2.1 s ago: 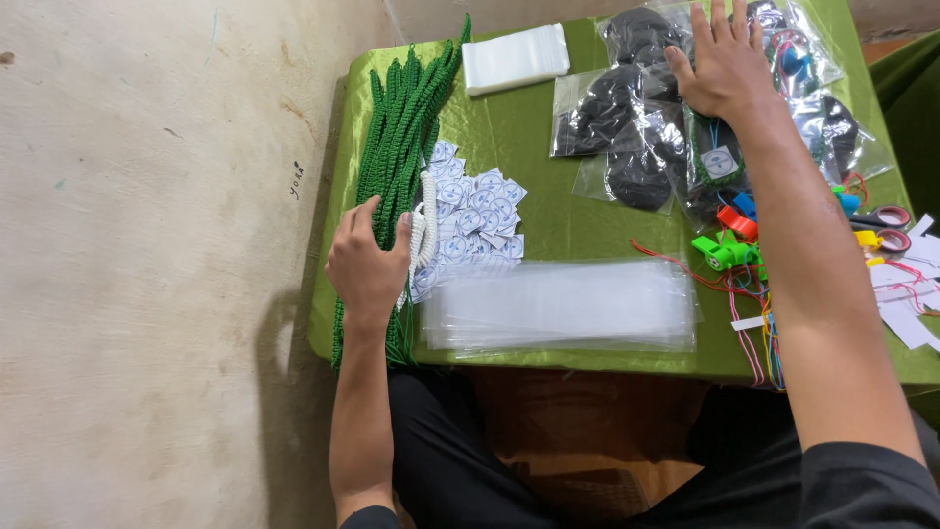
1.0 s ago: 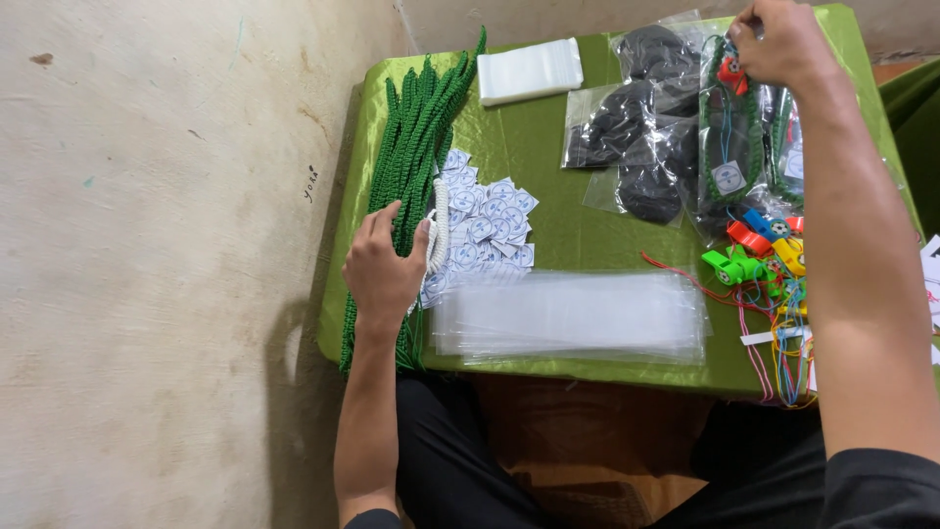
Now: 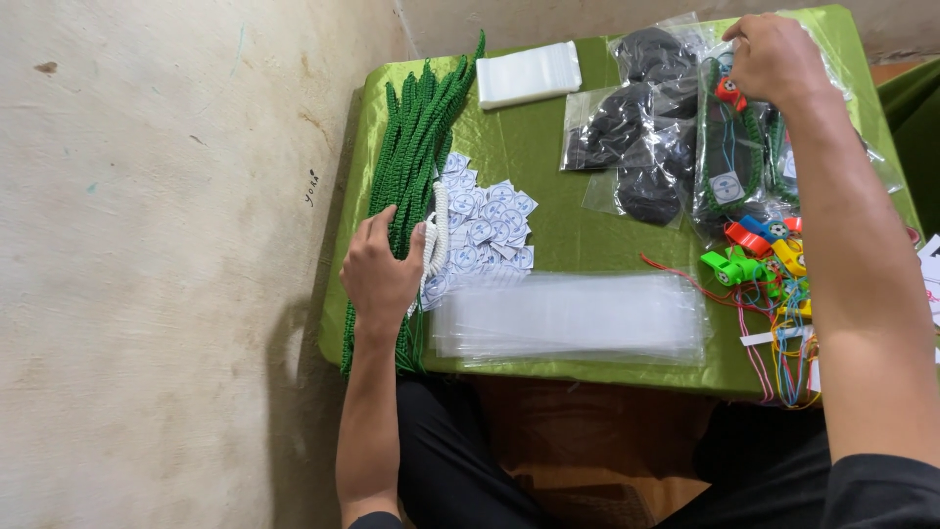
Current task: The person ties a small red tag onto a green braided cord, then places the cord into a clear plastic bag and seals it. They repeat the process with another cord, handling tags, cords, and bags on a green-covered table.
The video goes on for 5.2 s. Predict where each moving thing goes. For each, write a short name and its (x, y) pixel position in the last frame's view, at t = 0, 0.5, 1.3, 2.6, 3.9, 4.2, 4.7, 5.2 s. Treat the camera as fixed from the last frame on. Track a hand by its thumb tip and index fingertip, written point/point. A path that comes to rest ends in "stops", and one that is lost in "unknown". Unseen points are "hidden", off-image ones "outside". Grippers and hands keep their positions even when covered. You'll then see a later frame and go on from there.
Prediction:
green braided cord: hidden hidden hidden (631, 333) (636, 323) (642, 319) stops
left hand: (423, 227)/(391, 208) (398, 227)/(382, 212) (378, 242)/(373, 226) (590, 371)/(595, 336) (516, 273)/(509, 255) (530, 254)/(510, 248) (514, 236)/(513, 204) (455, 239)/(457, 230)
right hand: (742, 40)/(729, 41) (712, 74)/(724, 46) (629, 344)/(616, 329) (643, 356)/(629, 361) (632, 341)/(623, 318) (637, 338)/(628, 315) stops

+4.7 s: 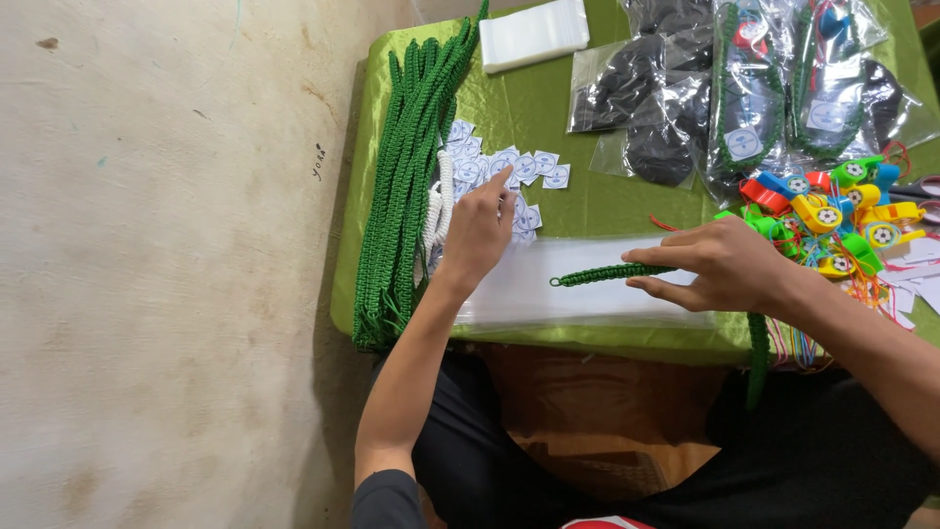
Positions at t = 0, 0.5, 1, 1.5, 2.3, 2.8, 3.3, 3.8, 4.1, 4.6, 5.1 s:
green braided cord: (637, 269) (638, 268) (638, 268) (635, 269) (637, 267) (642, 258) (614, 246) (604, 261) stops
left hand: (511, 196)/(510, 164) (455, 203)/(457, 194) (465, 206)/(466, 202) (477, 198)/(485, 188) (493, 189)/(491, 173) (570, 249)/(580, 230) (588, 263)/(592, 244) (587, 273)/(590, 249) (578, 267)/(579, 245) stops
right hand: (635, 286)/(626, 264) (636, 286)/(627, 264) (634, 285)/(625, 262) (632, 287)/(623, 265) (630, 283)/(623, 262) (629, 274)/(623, 250) (630, 253)/(602, 232) (605, 266)/(595, 249) stops

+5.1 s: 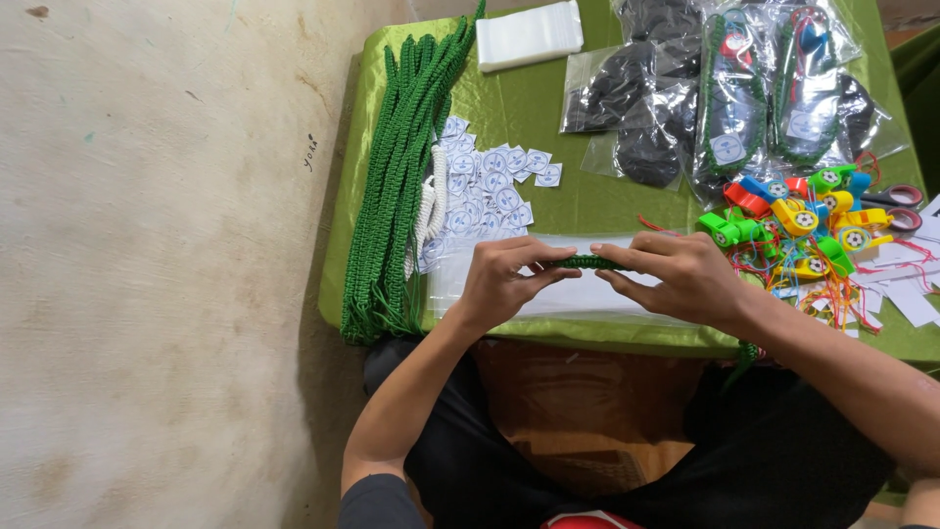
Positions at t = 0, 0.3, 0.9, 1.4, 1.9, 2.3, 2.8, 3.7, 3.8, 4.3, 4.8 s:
green braided cord: (601, 263) (602, 263) (605, 270) (608, 269) (610, 264) (610, 266) (613, 272) (614, 254) (617, 256) (623, 266) (626, 264)
left hand: (574, 271)/(576, 250) (570, 269)/(574, 251) (584, 280)/(586, 258) (570, 281)/(574, 258) (570, 276)/(571, 250) (581, 280)/(584, 248) (581, 278)/(588, 257) (571, 266)/(575, 243) (571, 266)/(573, 242) (567, 267)/(573, 244) (557, 272)/(557, 245)

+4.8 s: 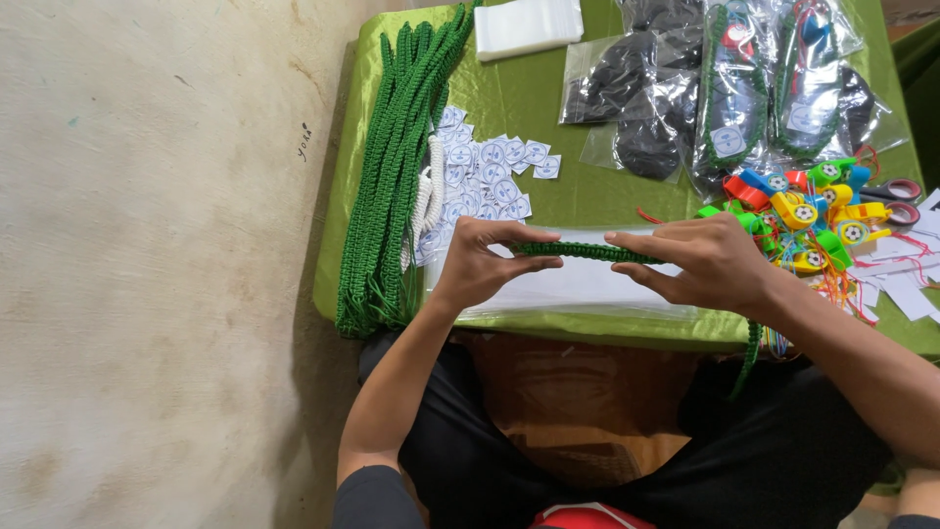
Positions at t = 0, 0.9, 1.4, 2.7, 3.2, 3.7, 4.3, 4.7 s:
green braided cord: (627, 256) (622, 261) (641, 259) (627, 247) (627, 246) (622, 256) (622, 255) (611, 268)
left hand: (558, 264)/(558, 237) (598, 276)/(598, 248) (579, 270)/(580, 244) (558, 260)/(555, 235) (560, 266)/(556, 239) (591, 277)/(591, 247) (580, 272)/(577, 245) (603, 290)/(603, 259)
right hand: (621, 259)/(604, 242) (611, 269)/(598, 246) (615, 268)/(613, 259) (645, 252)/(639, 256) (645, 256)/(637, 249) (635, 260)/(623, 261) (641, 258)/(629, 256) (615, 268)/(602, 269)

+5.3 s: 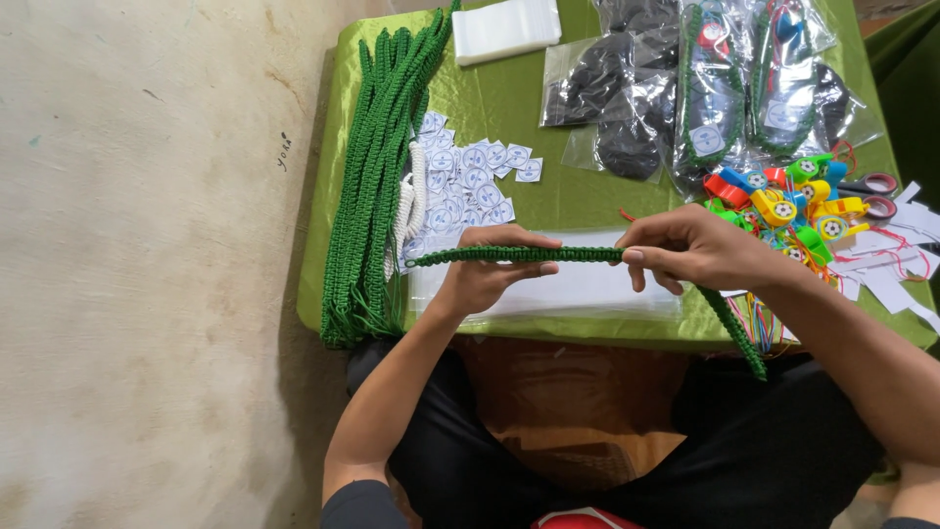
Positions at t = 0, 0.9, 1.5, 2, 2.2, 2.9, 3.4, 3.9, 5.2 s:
green braided cord: (595, 254) (596, 246) (587, 265) (584, 263) (583, 261) (580, 245) (580, 262) (579, 267) (567, 247)
left hand: (558, 270)/(558, 245) (553, 260)/(550, 232) (576, 279)/(576, 248) (572, 280)/(574, 250) (571, 280)/(570, 248) (556, 259)/(551, 230) (574, 276)/(574, 245) (575, 282)/(575, 254) (550, 259)/(550, 232)
right hand: (627, 256)/(615, 272) (630, 254)/(623, 248) (609, 270)/(593, 263) (604, 270)/(588, 256) (604, 267)/(589, 253) (623, 254)/(611, 240) (616, 265)/(598, 260) (621, 265)/(597, 267) (612, 259)/(596, 233)

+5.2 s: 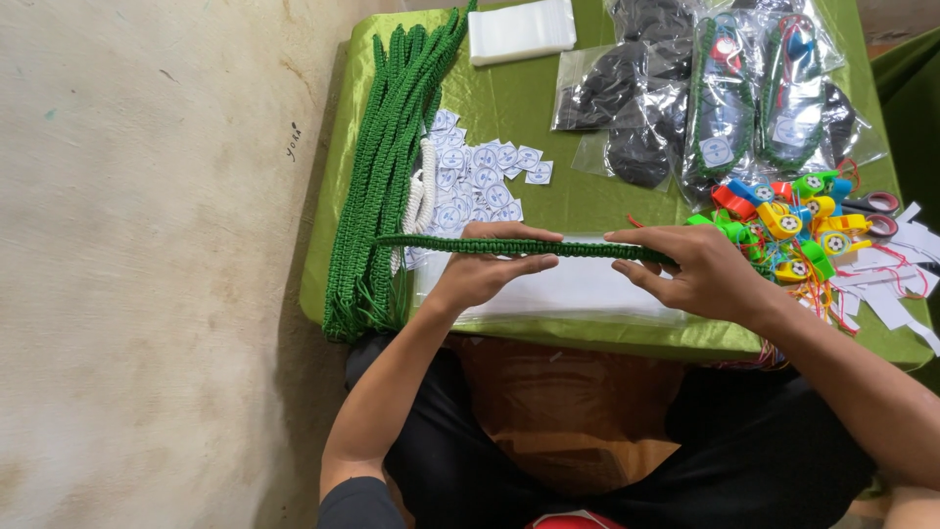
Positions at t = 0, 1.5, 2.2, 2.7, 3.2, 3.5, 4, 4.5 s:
green braided cord: (576, 250) (568, 241) (567, 243) (564, 254) (562, 253) (562, 250) (561, 249) (553, 256)
left hand: (560, 260)/(561, 234) (573, 262)/(573, 229) (564, 259)/(571, 238) (584, 270)/(588, 237) (582, 264)/(588, 237) (572, 264)/(582, 245) (571, 260)/(581, 243) (598, 273)/(600, 235)

